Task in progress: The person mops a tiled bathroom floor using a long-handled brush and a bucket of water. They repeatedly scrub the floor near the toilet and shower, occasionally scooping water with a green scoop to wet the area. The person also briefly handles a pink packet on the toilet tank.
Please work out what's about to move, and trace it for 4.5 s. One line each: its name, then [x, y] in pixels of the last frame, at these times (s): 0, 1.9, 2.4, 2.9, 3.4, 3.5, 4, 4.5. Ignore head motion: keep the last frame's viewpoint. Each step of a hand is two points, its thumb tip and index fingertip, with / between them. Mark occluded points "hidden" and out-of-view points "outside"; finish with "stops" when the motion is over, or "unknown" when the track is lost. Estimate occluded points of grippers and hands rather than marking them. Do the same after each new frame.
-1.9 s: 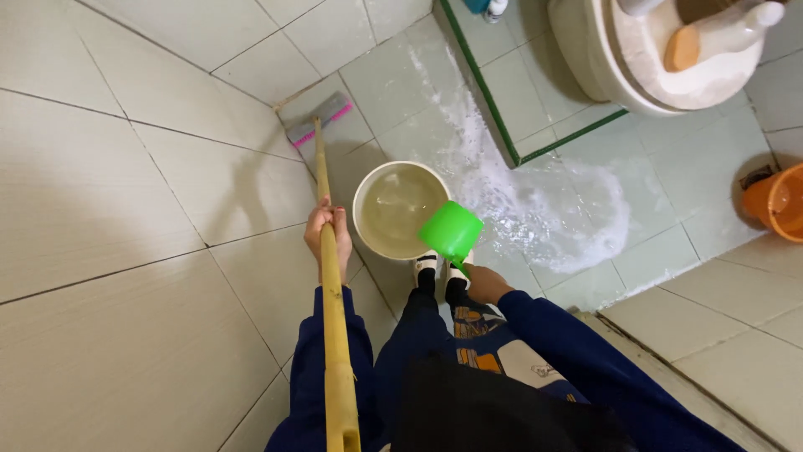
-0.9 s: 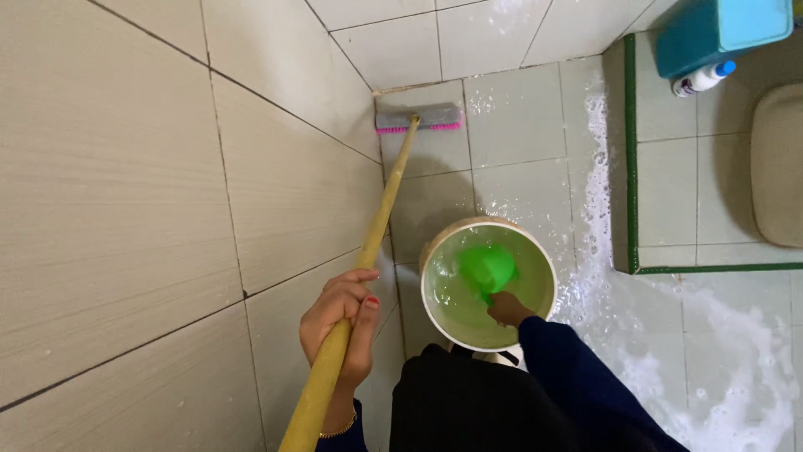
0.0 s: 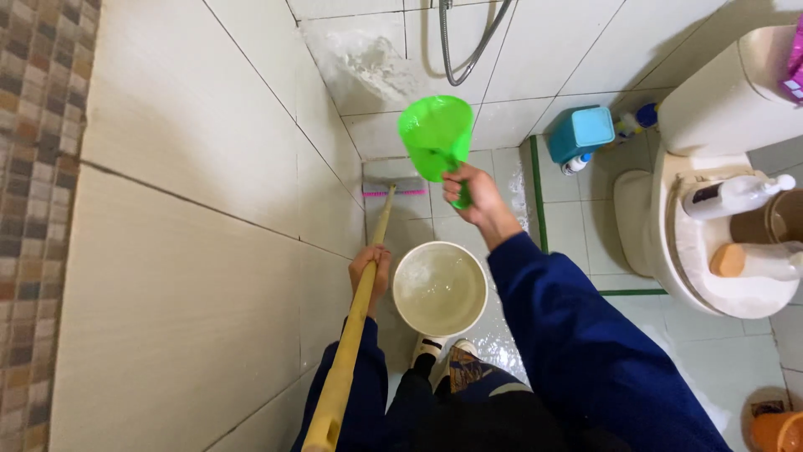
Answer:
long-handled floor brush with pink bristles: [369, 274] [390, 276] [389, 278] [394, 279] [472, 304] [487, 301] [508, 289] [486, 273]
green plastic water scoop: [438, 138] [544, 310] [537, 242] [431, 305] stops
left hand: [386, 251]/[378, 267] [408, 258]/[398, 270] [406, 259]/[396, 273] [412, 264]/[401, 275] [460, 306]/[459, 294] [484, 304]/[477, 290] [520, 280]/[495, 243] [487, 236]/[476, 230]
right hand: [450, 176]/[446, 158] [539, 299]/[549, 299] [525, 255]/[526, 254] [415, 332]/[452, 270] [560, 418]/[525, 403] [613, 430]/[568, 407] [545, 417]/[555, 420] outside

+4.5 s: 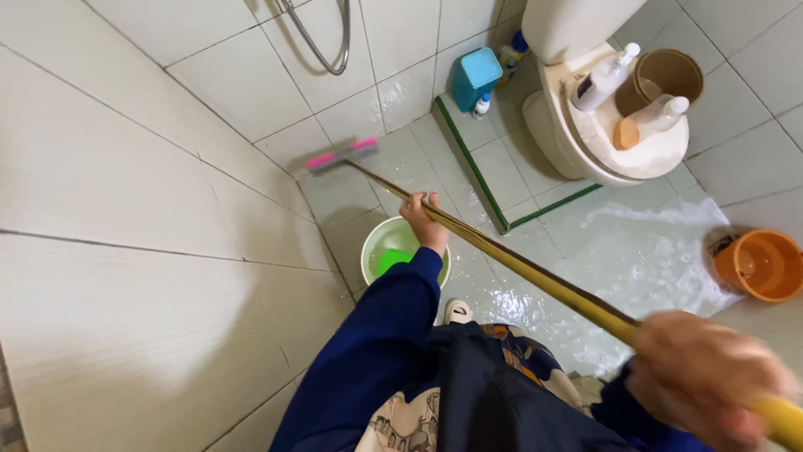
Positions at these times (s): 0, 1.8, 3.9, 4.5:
long-handled floor brush with pink bristles: [439, 217] [414, 201] [433, 209] [467, 221]
left hand: [438, 194]/[428, 194] [413, 180]/[416, 182] [431, 192]/[420, 183] [479, 222]/[465, 218]
right hand: [741, 414]/[698, 405] [664, 402]/[667, 410] [569, 399]/[596, 393] [514, 266]/[538, 279]

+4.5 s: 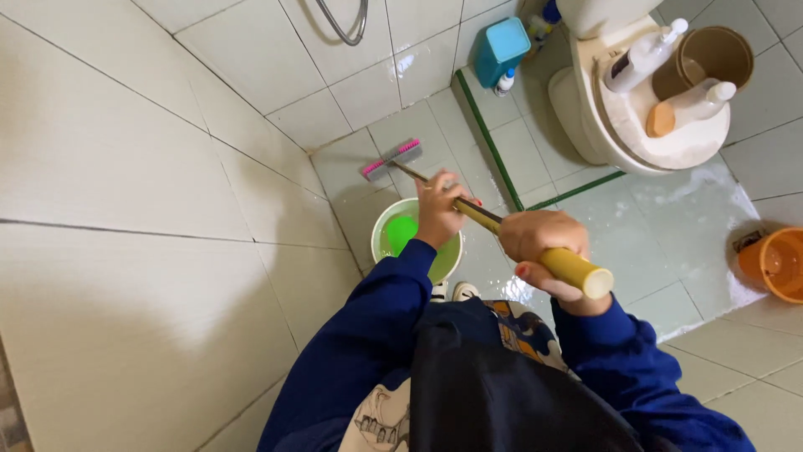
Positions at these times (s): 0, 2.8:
long-handled floor brush with pink bristles: [462, 205] [545, 107]
left hand: [478, 203]/[463, 198] [536, 119]/[533, 120]
right hand: [500, 263]/[526, 278] [732, 177]/[730, 179]

